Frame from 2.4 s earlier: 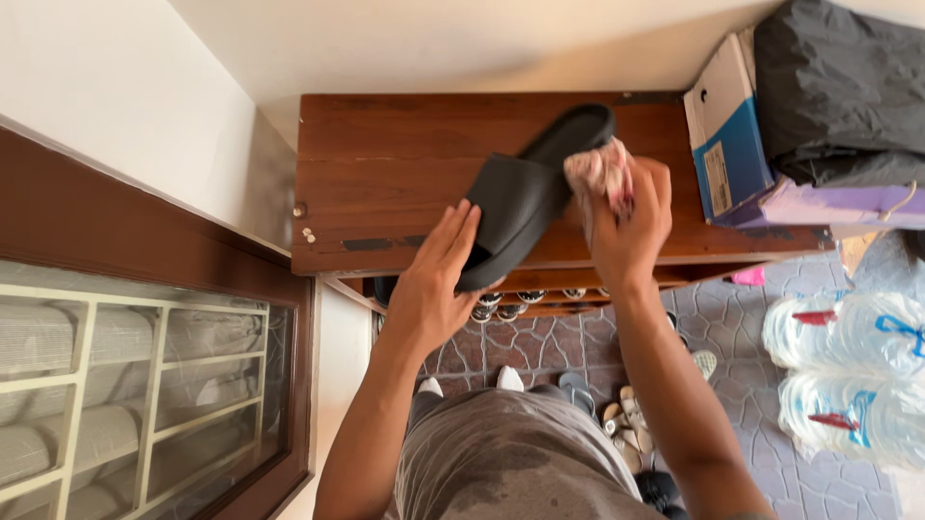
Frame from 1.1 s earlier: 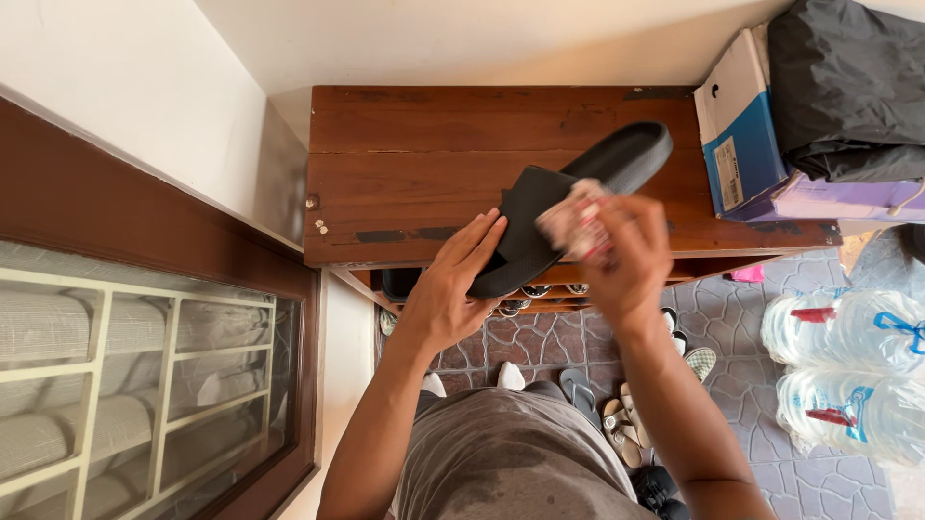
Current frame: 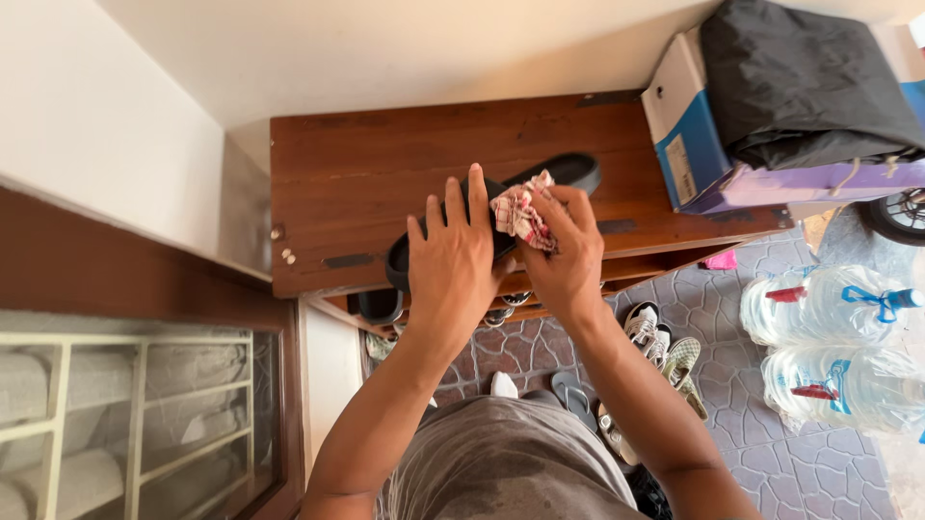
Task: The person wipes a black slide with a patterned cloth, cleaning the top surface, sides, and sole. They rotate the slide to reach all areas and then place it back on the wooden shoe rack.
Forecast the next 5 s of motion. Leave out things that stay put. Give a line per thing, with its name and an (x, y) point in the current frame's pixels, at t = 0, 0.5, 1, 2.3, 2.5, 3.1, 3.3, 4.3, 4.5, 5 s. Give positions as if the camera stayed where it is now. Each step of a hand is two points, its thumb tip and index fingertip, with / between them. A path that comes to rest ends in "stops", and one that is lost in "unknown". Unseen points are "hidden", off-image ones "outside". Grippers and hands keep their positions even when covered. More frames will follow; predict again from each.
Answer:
black slide sandal: (493, 214) (505, 214) (513, 204) (489, 207) (489, 213) (492, 214) (501, 219) (421, 211) (390, 204) (374, 202)
red and white patterned cloth: (523, 211) (538, 226) (584, 217) (515, 225) (560, 240) (555, 286) (588, 219) (525, 251) (492, 308) (477, 320)
left hand: (498, 266)/(472, 163) (504, 265)/(480, 165) (502, 254)/(497, 172) (492, 211)/(464, 171) (486, 213)/(462, 170) (476, 230)/(440, 198) (464, 226)/(455, 197) (410, 231)/(411, 223) (383, 221)/(382, 210) (366, 221)/(377, 214)
right hand: (523, 231)/(529, 192) (559, 241)/(560, 209) (592, 230)/(602, 200) (526, 230)/(518, 212) (563, 253)/(557, 227) (561, 299)/(551, 277) (570, 241)/(579, 217) (519, 277)/(525, 244) (490, 330)/(483, 298) (472, 336)/(470, 310)

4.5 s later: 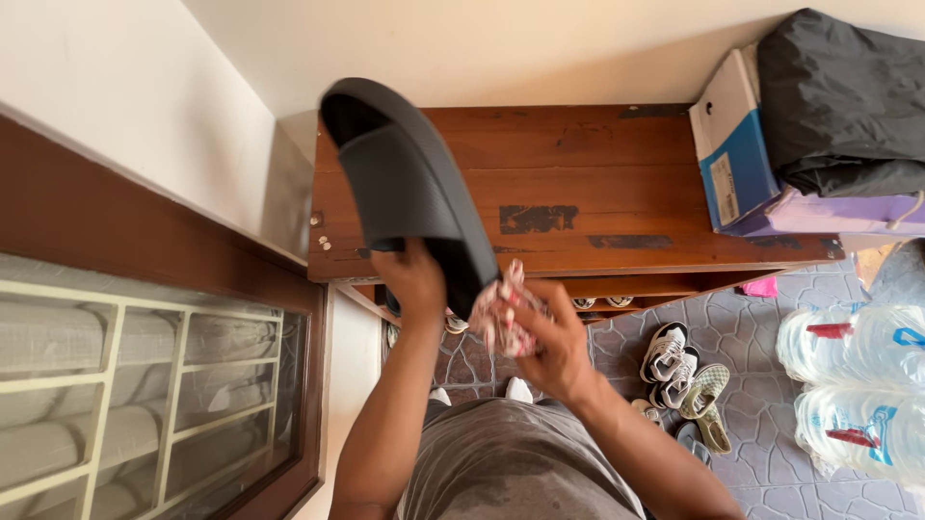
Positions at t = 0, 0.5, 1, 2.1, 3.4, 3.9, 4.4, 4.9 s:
black slide sandal: (415, 199) (399, 196) (487, 242) (532, 274) (646, 312) (676, 322) (637, 320) (572, 300)
red and white patterned cloth: (506, 312) (489, 322) (521, 267) (614, 272) (795, 247) (824, 266) (741, 253) (643, 268)
left hand: (406, 216)/(406, 205) (390, 215)/(401, 208) (467, 246)/(479, 240) (510, 271)/(514, 261) (616, 307)/(627, 259) (628, 326)/(654, 275) (573, 333)/(629, 280) (519, 300)/(568, 240)
right hand: (502, 333)/(497, 301) (483, 338)/(484, 312) (525, 284)/(524, 264) (614, 277)/(634, 258) (788, 263)/(815, 237) (810, 272)/(832, 247) (756, 283)/(766, 238) (650, 294)/(642, 250)

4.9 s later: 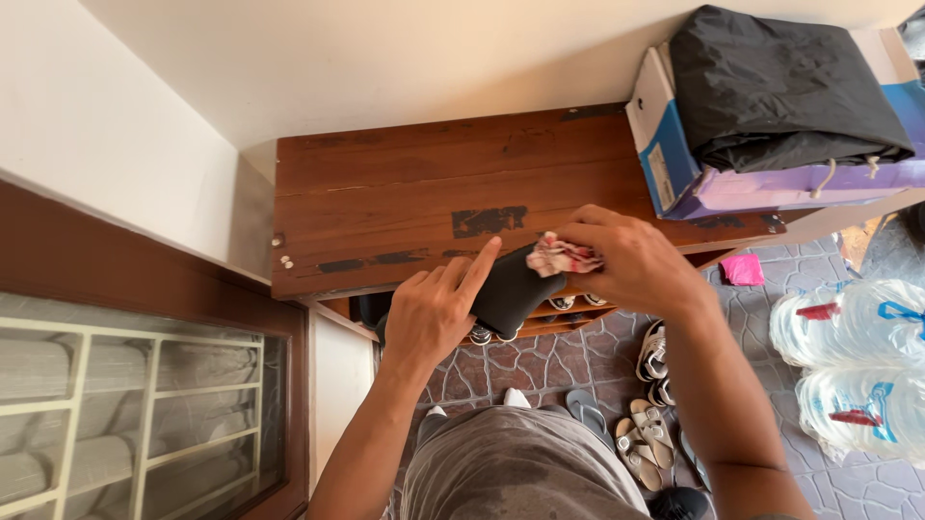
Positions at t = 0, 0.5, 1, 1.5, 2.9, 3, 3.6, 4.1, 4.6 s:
black slide sandal: (502, 292) (444, 265) (432, 248) (460, 253) (499, 232) (492, 234) (486, 230) (479, 233) (476, 239)
red and white patterned cloth: (561, 256) (499, 225) (506, 210) (488, 238) (453, 257) (420, 317) (462, 251) (498, 212) (498, 222)
left hand: (456, 297)/(487, 235) (407, 281)/(404, 249) (376, 273)/(366, 240) (404, 294)/(398, 261) (445, 287)/(424, 259) (448, 284)/(424, 261) (439, 286)/(422, 262) (428, 284)/(418, 261) (435, 286)/(417, 254)
right hand: (570, 279)/(559, 239) (506, 247)/(500, 197) (513, 234)/(510, 195) (498, 262)/(495, 224) (476, 273)/(466, 241) (439, 316)/(426, 284) (469, 275)/(459, 241) (504, 232)/(507, 207) (503, 234)/(504, 198)

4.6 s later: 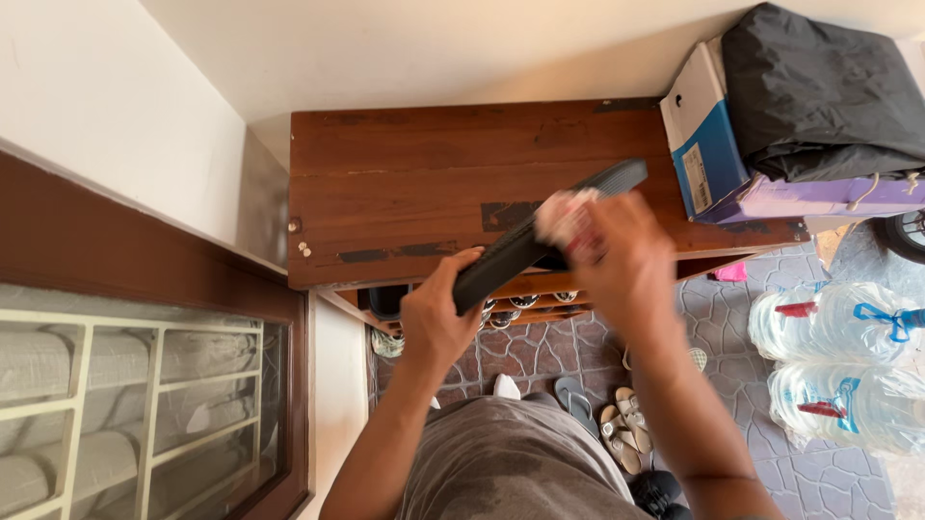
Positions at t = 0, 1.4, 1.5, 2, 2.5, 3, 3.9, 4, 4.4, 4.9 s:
black slide sandal: (538, 238) (560, 217) (560, 230) (570, 228) (559, 232) (571, 222) (540, 249) (539, 249) (531, 250) (528, 240)
red and white patterned cloth: (569, 222) (575, 227) (624, 186) (662, 169) (602, 222) (566, 277) (580, 252) (602, 216) (601, 208) (605, 206)
left hand: (490, 286)/(474, 252) (533, 255)/(528, 214) (529, 260)/(526, 218) (528, 260)/(532, 216) (530, 263)/(529, 213) (529, 267)/(523, 230) (510, 275)/(510, 251) (513, 272)/(509, 253) (507, 274)/(506, 256) (508, 265)/(510, 248)
right hand: (573, 236)/(580, 198) (596, 240)/(588, 207) (627, 201)/(638, 167) (649, 189)/(667, 160) (594, 237)/(603, 210) (574, 274)/(581, 243) (591, 262)/(585, 229) (606, 248)/(604, 205) (594, 236)/(602, 196) (592, 222)/(608, 188)

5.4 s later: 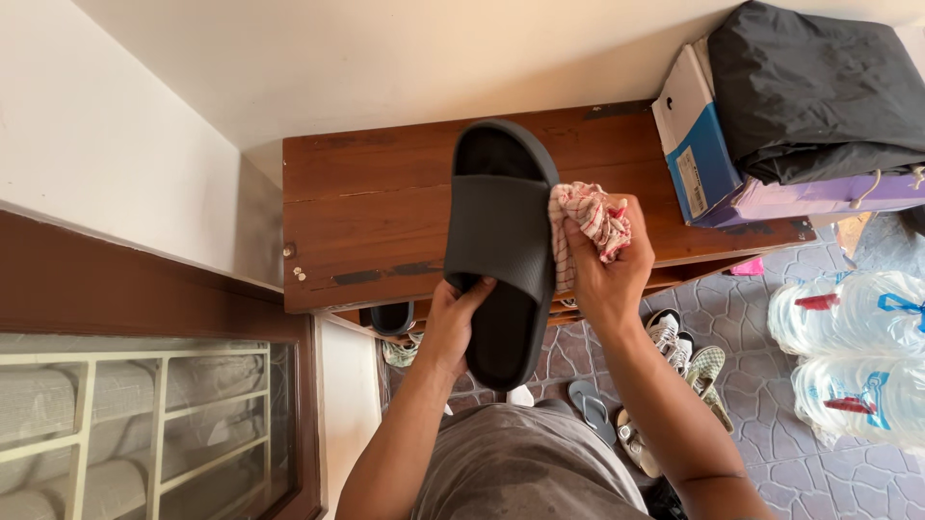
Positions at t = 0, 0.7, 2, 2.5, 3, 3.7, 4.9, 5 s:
black slide sandal: (503, 253) (506, 259) (558, 253) (521, 247) (512, 250) (506, 252) (569, 247) (569, 249)
red and white patterned cloth: (587, 224) (599, 233) (568, 260) (567, 215) (557, 230) (547, 230) (646, 174) (677, 167)
left hand: (488, 275)/(493, 266) (493, 290)/(496, 275) (512, 297)/(510, 255) (475, 283)/(479, 239) (464, 290)/(463, 256) (460, 288)/(457, 254) (584, 272)/(547, 216) (587, 283)/(543, 222)
right hand: (568, 231)/(574, 222) (580, 233)/(588, 228) (574, 289)/(567, 230) (562, 245)/(568, 205) (559, 258)/(562, 216) (558, 244)/(554, 207) (636, 187)/(661, 156) (670, 159)/(675, 151)

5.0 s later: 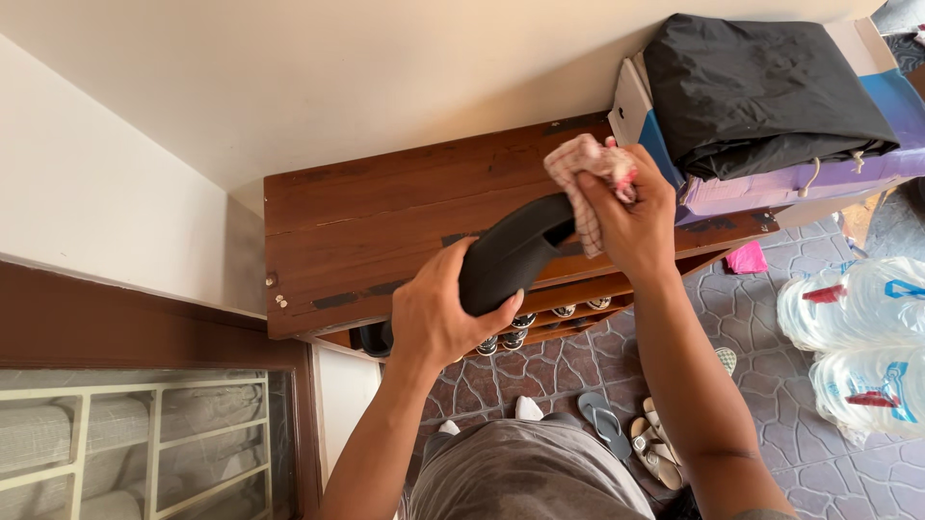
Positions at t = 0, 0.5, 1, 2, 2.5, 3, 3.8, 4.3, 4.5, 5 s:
black slide sandal: (499, 263) (454, 259) (414, 253) (467, 294) (399, 262) (425, 273) (413, 227) (430, 197) (421, 186) (426, 186)
red and white patterned cloth: (590, 179) (534, 298) (504, 298) (536, 247) (476, 327) (496, 240) (456, 332) (440, 287) (439, 325) (430, 319)
left hand: (518, 294)/(474, 240) (398, 276)/(427, 252) (360, 275)/(402, 245) (412, 289)/(453, 278) (335, 261)/(388, 239) (361, 274)/(408, 250) (413, 265)/(404, 246) (419, 224)/(412, 211) (413, 215)/(406, 203) (416, 215)/(402, 203)
right hand: (583, 172)/(586, 165) (522, 291)/(520, 276) (496, 307)/(498, 290) (527, 252)/(536, 233) (456, 358)/(472, 327) (488, 255)/(500, 224) (449, 353)/(454, 319) (447, 297)/(439, 275) (444, 331)/(443, 311) (444, 337)/(428, 310)

